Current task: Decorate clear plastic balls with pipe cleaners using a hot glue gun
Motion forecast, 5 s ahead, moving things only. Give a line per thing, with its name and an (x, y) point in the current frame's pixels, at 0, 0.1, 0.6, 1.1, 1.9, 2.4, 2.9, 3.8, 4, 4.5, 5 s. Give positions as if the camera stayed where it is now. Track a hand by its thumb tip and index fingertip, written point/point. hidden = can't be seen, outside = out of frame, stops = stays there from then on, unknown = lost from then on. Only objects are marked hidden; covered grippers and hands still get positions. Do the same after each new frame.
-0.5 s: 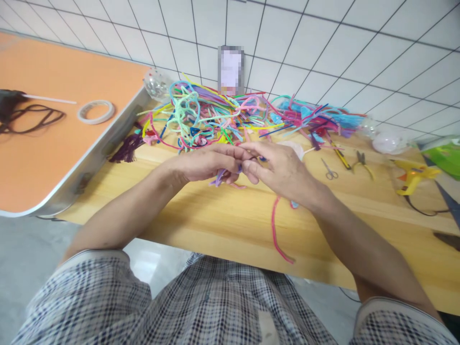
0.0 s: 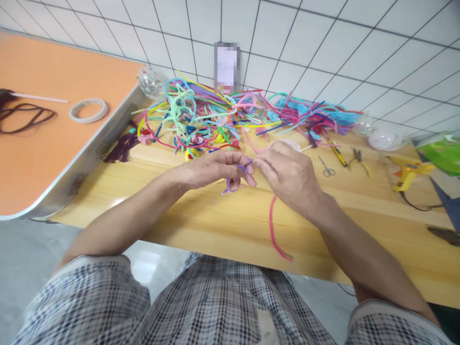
curled lavender pipe cleaner: hidden hidden hidden hidden hidden (244, 166) (244, 166) (244, 166) (244, 166) (244, 166) (254, 179)
looped lavender pipe cleaner: (234, 180) (238, 179) (240, 183) (233, 172) hidden hidden hidden hidden hidden hidden (256, 201)
dark purple tassel: (249, 164) (251, 164) (252, 172) (234, 166) (202, 155) (125, 145) (126, 154) (125, 149) (129, 149) (129, 144) (129, 144)
small bunch of dark purple threads: hidden hidden hidden hidden hidden (233, 163) (233, 163) (233, 163) (233, 163) (239, 171) (245, 178)
left hand: (251, 181)/(248, 175) (253, 176)/(250, 174) (257, 175)/(253, 181) (247, 158)/(245, 161) (181, 111)/(191, 130) (130, 131)/(119, 116) (123, 147)/(124, 138) (125, 138)/(125, 135) (137, 124)/(134, 122) (237, 166)/(238, 166) (237, 159)/(236, 149)
right hand: (257, 159)/(253, 169) (258, 161)/(254, 172) (260, 169)/(258, 180) (299, 167)/(291, 181) (225, 178)/(225, 174) (231, 199)/(227, 200) (233, 199)/(229, 199) (235, 197)/(231, 198) (241, 189)/(236, 190) (259, 167)/(254, 168) (251, 177)/(250, 184)

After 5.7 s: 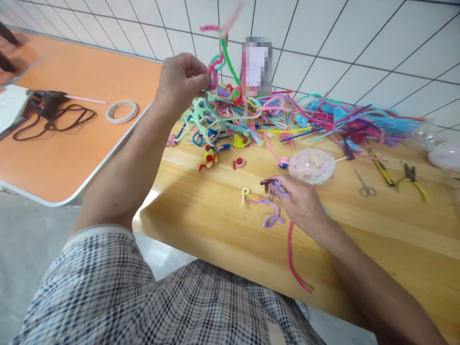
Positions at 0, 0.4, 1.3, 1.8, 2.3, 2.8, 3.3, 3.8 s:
curled lavender pipe cleaner: (280, 189) (277, 190) (267, 193) (279, 186) (317, 170) (311, 175) (315, 180) (311, 181)
small bunch of dark purple threads: (269, 185) (266, 187) (258, 188) (274, 181) (314, 168) (294, 159) (278, 187) hidden
tangle of pink and green pipe cleaners: (221, 59) (240, 134) hidden hidden hidden hidden hidden hidden
left hand: (216, 75)/(210, 75) (241, 138)/(240, 120) (240, 122)/(245, 119) (247, 133)/(235, 123) (279, 122)/(268, 117) (324, 150)/(291, 156) (330, 178)/(302, 174) (325, 178)/(311, 184)
right hand: (275, 187)/(267, 191) (271, 189)/(262, 190) (267, 191)/(259, 194) (275, 183)/(277, 193) (310, 163)/(306, 175) (306, 179)/(301, 179) (302, 182)/(306, 185) (311, 178)/(309, 190)

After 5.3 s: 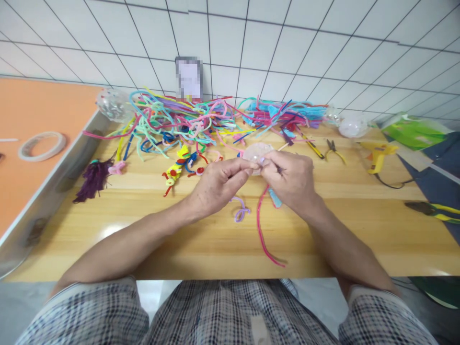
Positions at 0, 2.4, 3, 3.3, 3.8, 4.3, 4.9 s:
blue and red pipe cleaner ornament: hidden (289, 129) (308, 105) (303, 98) (285, 114) (279, 117) (274, 127)
curled lavender pipe cleaner: (259, 169) (276, 145) stops
left hand: (251, 171)/(254, 179) (186, 148)/(191, 142) (266, 110)/(267, 116) (304, 109)/(300, 97) (305, 116)/(288, 124) (307, 118)/(289, 127) (294, 141)/(272, 147)
right hand: (265, 162)/(260, 172) (302, 118)/(298, 124) (330, 88)/(324, 99) (328, 76)/(318, 93) (304, 103)/(297, 96) (305, 109)/(287, 104) (289, 133)/(281, 143)

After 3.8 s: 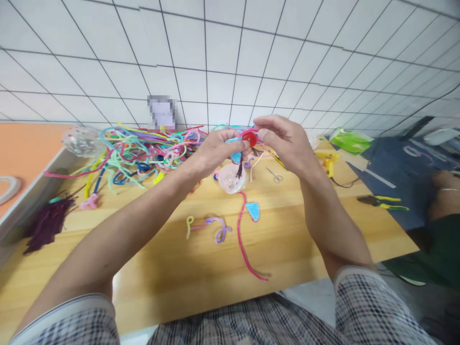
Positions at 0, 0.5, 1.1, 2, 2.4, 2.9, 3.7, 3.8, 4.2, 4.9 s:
blue and red pipe cleaner ornament: (243, 143) (237, 147) (235, 154) (240, 152) (236, 154) (235, 158) (247, 171) (248, 172) (244, 170) (260, 189)
left hand: (256, 145)/(247, 150) (254, 148)/(246, 154) (250, 165)/(236, 170) (251, 163)/(238, 169) (247, 162)/(237, 167) (241, 168)/(232, 173) (239, 177)/(246, 177) (239, 178)/(245, 178) (244, 175)/(241, 176) (253, 200)/(246, 206)
right hand: (255, 134)/(250, 129) (256, 139)/(243, 136) (249, 157)/(245, 165) (249, 159)/(247, 165) (248, 162)/(245, 164) (244, 167)/(242, 172) (247, 170)/(245, 171) (248, 170)/(246, 173) (248, 171)/(246, 174) (262, 193)/(261, 195)

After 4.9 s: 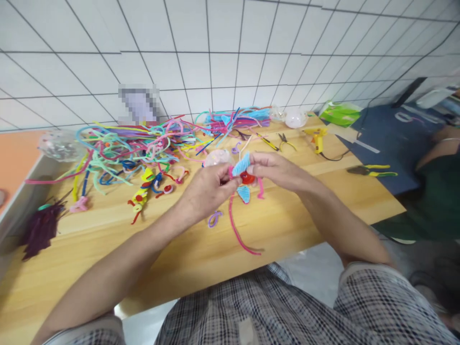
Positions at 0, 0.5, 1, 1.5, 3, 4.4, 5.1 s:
yellow hot glue gun: (317, 137) (317, 137) (317, 137) (314, 131) (275, 185) (278, 182) (276, 182)
blue and red pipe cleaner ornament: (243, 170) (253, 184) stops
left hand: (237, 181)/(231, 188) (246, 188)/(249, 180) (245, 191)/(245, 194) (250, 201)/(255, 192) (247, 194)/(251, 190) (247, 192)/(248, 197) (247, 192)/(249, 196)
right hand: (244, 173)/(244, 176) (261, 181)/(262, 182) (314, 149)/(322, 142) (307, 144)/(304, 145) (282, 196)/(273, 193) (279, 192)/(280, 191) (278, 191)/(281, 192)

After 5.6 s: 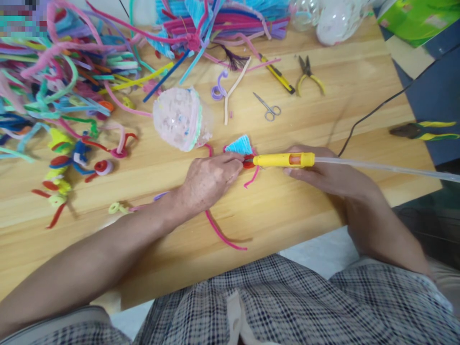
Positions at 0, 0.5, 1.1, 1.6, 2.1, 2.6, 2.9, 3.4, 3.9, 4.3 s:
right hand: (283, 169)/(286, 168) (283, 169)/(286, 169) (283, 168)/(285, 167) (282, 168)/(285, 169) (281, 169)/(288, 170) (281, 170)/(286, 171) (279, 170)/(286, 171) (279, 170)/(277, 168) stops

